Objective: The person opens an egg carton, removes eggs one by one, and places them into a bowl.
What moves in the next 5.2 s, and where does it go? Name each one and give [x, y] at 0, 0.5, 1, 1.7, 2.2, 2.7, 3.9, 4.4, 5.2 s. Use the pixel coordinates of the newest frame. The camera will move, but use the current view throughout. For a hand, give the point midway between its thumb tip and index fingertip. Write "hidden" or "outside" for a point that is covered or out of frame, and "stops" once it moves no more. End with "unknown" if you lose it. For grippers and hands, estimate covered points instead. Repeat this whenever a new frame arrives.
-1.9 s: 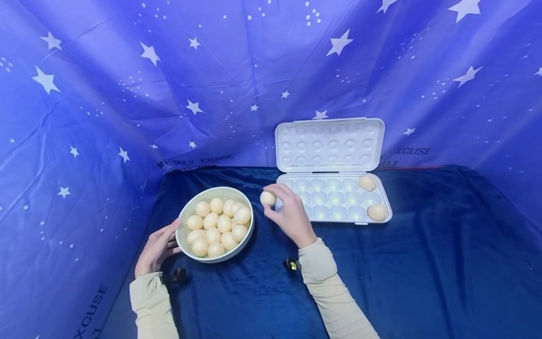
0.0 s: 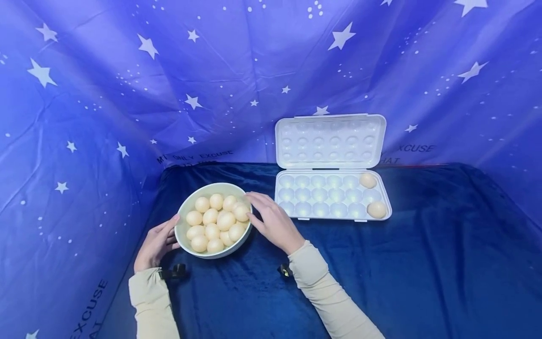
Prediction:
pale cream egg: [377, 209] [377, 209] [377, 209] [375, 209] [374, 209] [376, 204] [347, 182] [306, 183] [254, 210]
right hand: [253, 205] [290, 192] [331, 196] [374, 203] [381, 208] [381, 202] [352, 182] [308, 182] [254, 210]

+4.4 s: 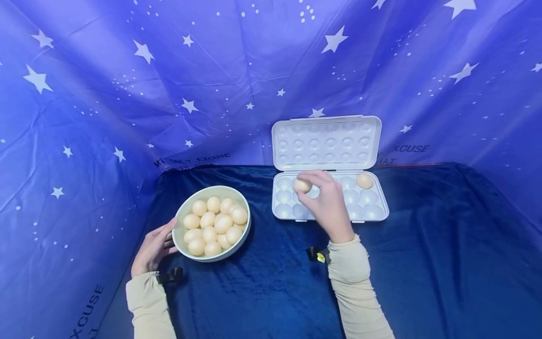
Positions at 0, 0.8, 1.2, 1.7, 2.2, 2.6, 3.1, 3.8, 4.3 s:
pale cream egg: [302, 185] [251, 212] [240, 215] stops
right hand: [304, 184] [251, 212] [241, 216] [240, 216] [248, 210] [270, 198] [307, 185] [347, 178] [362, 180]

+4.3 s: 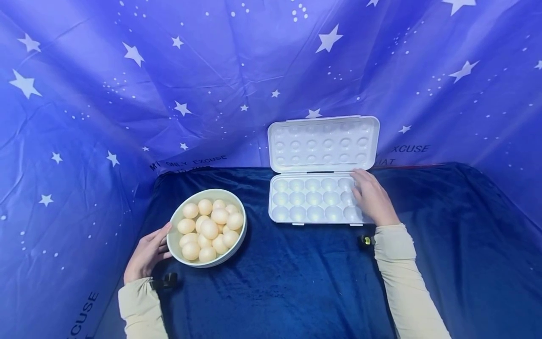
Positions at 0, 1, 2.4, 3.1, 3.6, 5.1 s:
pale cream egg: hidden [360, 182] [340, 175] [287, 185] [257, 205] [234, 220]
right hand: [360, 181] [366, 180] [345, 175] [290, 185] [261, 206] [236, 219]

